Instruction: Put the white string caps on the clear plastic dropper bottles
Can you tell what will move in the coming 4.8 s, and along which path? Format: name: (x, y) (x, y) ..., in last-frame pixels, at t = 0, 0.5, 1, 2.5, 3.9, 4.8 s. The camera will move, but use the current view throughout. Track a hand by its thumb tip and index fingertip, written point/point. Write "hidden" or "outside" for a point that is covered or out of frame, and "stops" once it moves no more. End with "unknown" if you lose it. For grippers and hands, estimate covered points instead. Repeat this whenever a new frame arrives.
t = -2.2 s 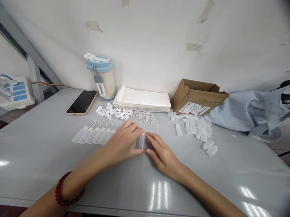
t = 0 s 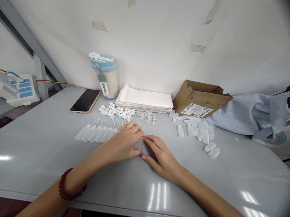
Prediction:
clear plastic dropper bottle: (181, 131) (181, 131) hidden (164, 147) (161, 151) (163, 141)
left hand: (141, 149)/(144, 141) (142, 150)/(145, 140) (148, 147)/(146, 134) (156, 139)/(162, 138) (160, 142)/(160, 144) (158, 138)/(161, 133)
right hand: (144, 156)/(141, 140) (145, 155)/(142, 139) (170, 130)/(168, 123) (160, 143)/(161, 133) (158, 146)/(160, 135) (163, 140)/(161, 133)

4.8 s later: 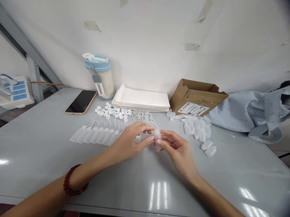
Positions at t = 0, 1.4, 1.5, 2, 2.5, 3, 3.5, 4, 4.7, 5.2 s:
clear plastic dropper bottle: (158, 140) (143, 144) stops
white string cap: (157, 131) (145, 137) stops
left hand: (153, 137)/(156, 133) (144, 151)/(146, 142) (145, 151)/(145, 143) (145, 153)/(143, 142) (143, 151)/(144, 143) (141, 150)/(143, 142) (145, 154)/(144, 141) (145, 152)/(144, 140) (144, 152)/(142, 140) (143, 152)/(143, 138)
right hand: (158, 139)/(157, 132) (146, 150)/(146, 139) (144, 152)/(145, 140) (142, 154)/(144, 140) (141, 156)/(144, 139) (142, 156)/(143, 138) (143, 154)/(144, 137) stops

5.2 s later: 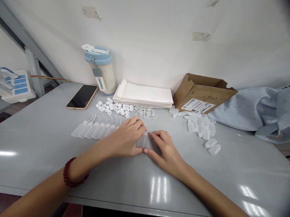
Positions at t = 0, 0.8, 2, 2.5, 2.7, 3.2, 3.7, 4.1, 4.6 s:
clear plastic dropper bottle: (190, 126) (190, 126) hidden (162, 134) (160, 135) (160, 136) (159, 137) (159, 141) (159, 144)
white string cap: hidden hidden (154, 105) (154, 125) (154, 128) (155, 130) (156, 132) (156, 134) (158, 135)
left hand: (145, 148)/(145, 134) (149, 138)/(142, 128) (154, 104)/(153, 107) (152, 124)/(152, 128) (153, 127)/(155, 130) (153, 129)/(155, 132) (157, 132)/(158, 133) (159, 136)/(159, 137) (160, 136)/(161, 139)
right hand: (145, 149)/(147, 135) (161, 133)/(162, 122) (188, 125)/(183, 121) (164, 137)/(162, 129) (162, 139)/(162, 127) (162, 140)/(161, 129) (161, 141)/(158, 132) (161, 143)/(158, 134) (160, 143)/(159, 134)

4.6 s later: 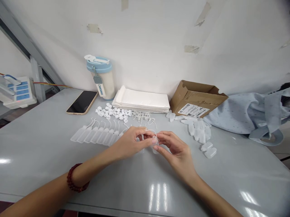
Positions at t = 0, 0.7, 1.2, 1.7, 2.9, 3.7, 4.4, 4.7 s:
clear plastic dropper bottle: (155, 147) (155, 142) (155, 142) (148, 146) stops
white string cap: (155, 139) (154, 134) (155, 134) (149, 138) stops
left hand: (157, 139)/(158, 143) (153, 134)/(154, 129) (156, 149)/(158, 134) (147, 152)/(150, 140) (147, 151)/(149, 139) (151, 151)/(149, 132) (133, 121)/(136, 123) (147, 120)/(148, 122)
right hand: (156, 147)/(155, 137) (156, 144)/(155, 135) (156, 141)/(156, 135) (151, 145)/(149, 142) (152, 146)/(148, 141) (154, 141)/(152, 137) (190, 128)/(186, 124) (195, 128)/(191, 124)

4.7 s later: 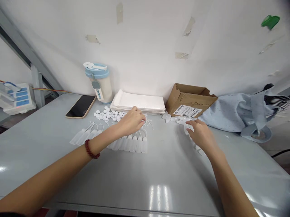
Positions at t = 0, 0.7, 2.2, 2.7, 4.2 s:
clear plastic dropper bottle: (168, 118) (169, 119) (149, 137) (149, 139) (151, 142)
white string cap: hidden (148, 113) (143, 137) (145, 136) (152, 136)
left hand: (144, 121)/(144, 123) (147, 113)/(146, 117) (142, 135)/(142, 140) (143, 136)/(144, 139) (152, 151)/(151, 139)
right hand: (189, 128)/(185, 124) (176, 125)/(166, 119) (157, 141)/(147, 133) (154, 142)/(146, 134) (150, 140)/(153, 139)

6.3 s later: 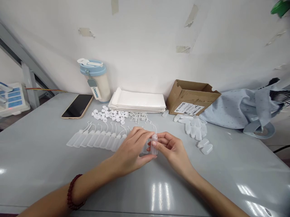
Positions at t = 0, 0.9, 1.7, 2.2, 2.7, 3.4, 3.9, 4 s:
left hand: (154, 153)/(157, 136) (154, 151)/(156, 139) (151, 150)/(152, 141) stops
right hand: (152, 141)/(153, 140) (155, 145)/(152, 143) (152, 147)/(152, 146) (153, 146)/(152, 145) (154, 146)/(152, 146) (154, 146)/(152, 149) stops

